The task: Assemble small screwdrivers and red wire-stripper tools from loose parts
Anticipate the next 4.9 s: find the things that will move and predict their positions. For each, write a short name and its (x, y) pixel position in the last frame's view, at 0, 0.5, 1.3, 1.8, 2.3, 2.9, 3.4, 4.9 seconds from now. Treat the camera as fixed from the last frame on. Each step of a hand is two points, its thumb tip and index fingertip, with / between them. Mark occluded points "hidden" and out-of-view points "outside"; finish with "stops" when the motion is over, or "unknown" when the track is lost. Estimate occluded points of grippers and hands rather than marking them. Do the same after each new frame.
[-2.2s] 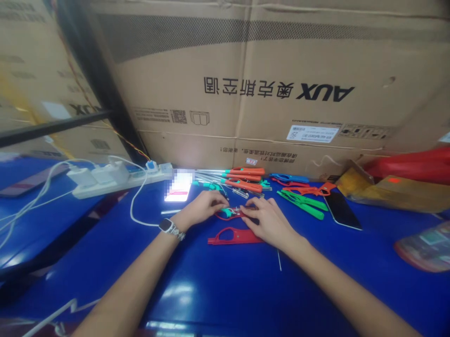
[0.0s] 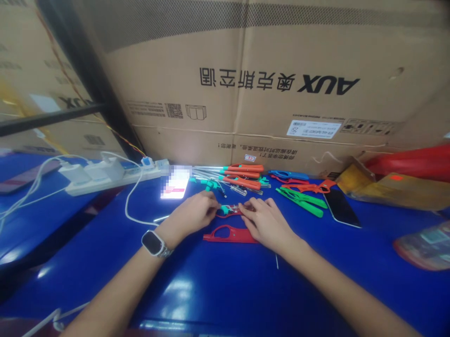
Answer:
left hand: (218, 210)/(220, 215) (228, 216)/(224, 209) (217, 213)/(215, 210) (216, 210)/(215, 207) (213, 205)/(215, 212) (215, 206)/(215, 211) (213, 207)/(215, 210) (213, 209)/(217, 207)
right hand: (245, 216)/(239, 207) (238, 209)/(236, 204) (231, 212)/(231, 211) stops

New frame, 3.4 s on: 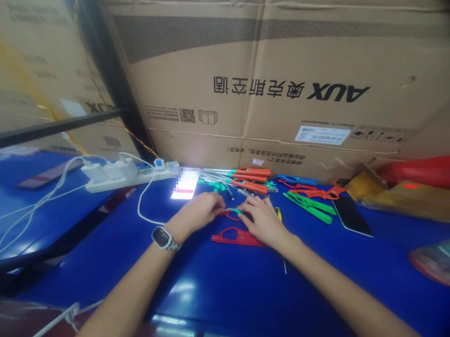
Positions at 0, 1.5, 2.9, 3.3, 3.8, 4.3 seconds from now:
left hand: (222, 209)/(223, 212) (221, 211)/(225, 209) (232, 208)/(229, 211) (229, 207)/(234, 209) (226, 211)/(231, 215) (228, 210)/(229, 215)

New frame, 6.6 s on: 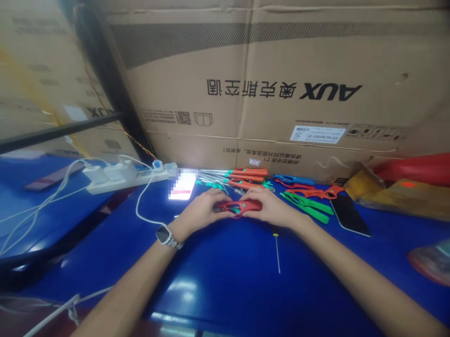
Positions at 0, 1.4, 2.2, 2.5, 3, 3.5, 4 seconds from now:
red lighter body with metal tube: (235, 211) (236, 212) (228, 207) (231, 202) (236, 199) (210, 199) (199, 188)
red plastic handle cover: (238, 206) (240, 209) (232, 205) (239, 204) (242, 217) (209, 217) (186, 214)
left hand: (236, 215)/(234, 205) (237, 218)/(231, 210) (227, 209)/(228, 207) (230, 202)/(233, 194) (236, 180)/(246, 193) (227, 179)/(221, 192) (207, 185)/(203, 195)
right hand: (243, 214)/(239, 206) (243, 216)/(239, 208) (237, 216)/(242, 208) (237, 209)/(236, 211) (236, 204)/(231, 211) (241, 207)/(234, 213) (208, 193)/(213, 191)

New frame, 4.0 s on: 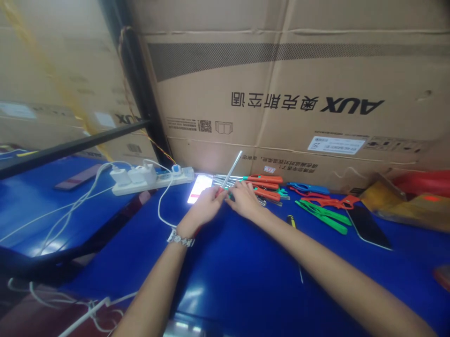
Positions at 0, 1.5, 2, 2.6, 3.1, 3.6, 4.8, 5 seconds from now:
red lighter body with metal tube: (219, 194) (241, 209) stops
red plastic handle cover: (205, 218) (215, 219) (215, 222) (213, 220) stops
left hand: (228, 191)/(223, 200) (249, 211)/(240, 216) (249, 211)/(242, 217) (248, 210)/(241, 215) (250, 211)/(243, 215) (249, 212)/(241, 215) stops
right hand: (225, 198)/(229, 196) (287, 189)/(285, 199) (286, 189)/(284, 200) (282, 190)/(282, 199) (284, 186)/(283, 201) unknown

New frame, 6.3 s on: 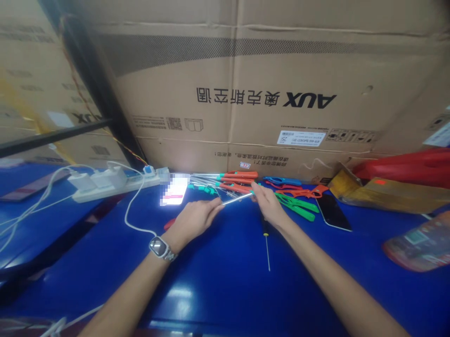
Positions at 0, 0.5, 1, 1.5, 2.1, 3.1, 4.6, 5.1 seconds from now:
red plastic handle cover: (188, 219) (191, 218) (190, 219) (187, 215) (189, 214) (193, 218) (207, 215) (201, 216)
small green collar ring: (253, 194) (253, 193) (253, 193) (251, 187) (251, 200) (219, 208) (221, 207) (229, 204)
left hand: (223, 207)/(216, 214) (224, 207)/(218, 213) (225, 208)/(219, 213) (220, 204)/(214, 210) (223, 208)/(215, 213) (218, 211)/(220, 204) (224, 212)/(225, 204) (229, 208)/(229, 205)
right hand: (252, 184)/(257, 200) (249, 180)/(252, 194) (253, 175)/(249, 197) (254, 175)/(247, 187) (246, 188)/(262, 208) (221, 205)/(224, 204) (223, 204)/(228, 206) (235, 194)/(235, 201)

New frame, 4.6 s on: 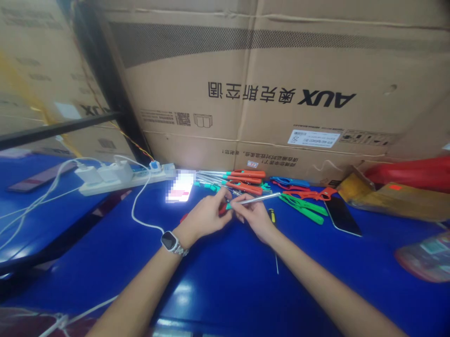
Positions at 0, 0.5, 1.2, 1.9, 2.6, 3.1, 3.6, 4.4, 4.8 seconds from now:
red lighter body with metal tube: (226, 209) (233, 204) (234, 207) (236, 204) (241, 209) (239, 211) (239, 205) (246, 201) (231, 222)
red plastic handle cover: (214, 213) (209, 214) (223, 211) (230, 207) (235, 213) (234, 213) (231, 209) (239, 212) (234, 224)
small green trigger piece: hidden hidden hidden (227, 208) (232, 212) (229, 214) (237, 202) hidden hidden
small green collar ring: (229, 206) (238, 203) (237, 206) (244, 199) (250, 202) (247, 204) (255, 197) (258, 182) hidden
left hand: (231, 211)/(232, 203) (237, 207)/(237, 204) (239, 210)/(238, 214) (238, 213)/(230, 213) (244, 222)/(236, 214) (232, 221)/(231, 218) (235, 213)/(228, 204) (236, 205)/(229, 222) (241, 219)/(237, 223)
right hand: (232, 203)/(236, 205) (246, 193)/(245, 200) (247, 194)/(247, 204) (244, 191)/(246, 197) (251, 187)/(261, 209) (249, 191)/(251, 212) (255, 183)/(261, 207) (243, 197)/(246, 195) (235, 228)/(233, 219)

